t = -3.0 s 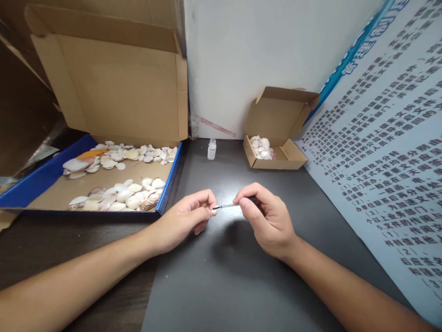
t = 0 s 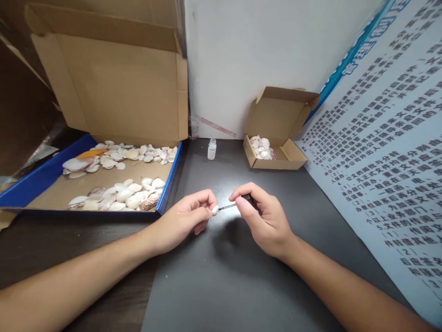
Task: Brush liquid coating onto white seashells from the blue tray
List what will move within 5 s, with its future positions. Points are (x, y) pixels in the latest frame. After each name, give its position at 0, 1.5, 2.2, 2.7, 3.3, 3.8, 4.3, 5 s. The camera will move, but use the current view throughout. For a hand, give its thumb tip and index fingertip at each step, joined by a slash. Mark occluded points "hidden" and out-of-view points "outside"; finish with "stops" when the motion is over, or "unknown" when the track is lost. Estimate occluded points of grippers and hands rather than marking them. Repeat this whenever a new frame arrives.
right hand: (234, 201)/(232, 205) (231, 201)/(230, 207) (234, 200)/(228, 203) (241, 203)/(235, 200) (240, 196)/(234, 198) stops

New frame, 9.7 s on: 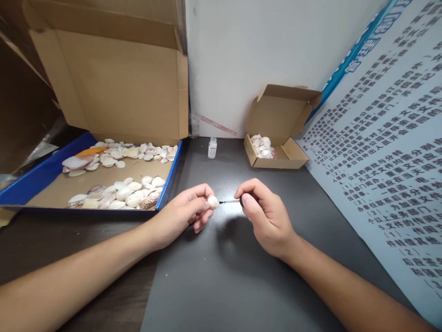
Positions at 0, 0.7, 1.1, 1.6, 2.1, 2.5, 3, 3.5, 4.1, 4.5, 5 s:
small white seashell: (213, 202) (213, 200) (212, 202) (212, 200) (212, 200) (211, 199) (211, 197) (209, 193) (207, 190) stops
black-capped applicator brush: (234, 201) (232, 203) (233, 203) (231, 204) (232, 204) (231, 205) (229, 204) (227, 203) (223, 200) (223, 200) (225, 192)
left hand: (217, 203)/(210, 206) (216, 203)/(211, 205) (216, 203)/(211, 206) (214, 203)/(211, 205) (216, 202)/(210, 205) (215, 199)/(208, 204) (216, 200)/(206, 203) (212, 195)/(204, 200) (208, 191)/(199, 198) stops
right hand: (242, 197)/(238, 204) (246, 198)/(238, 203) (245, 195)/(237, 203) (247, 194)/(238, 202) (241, 199)/(235, 207) (239, 200)/(235, 208) (239, 198)/(234, 206) (240, 202)/(235, 208) (233, 204)/(229, 208) (233, 204)/(229, 207) (234, 199)/(232, 198)

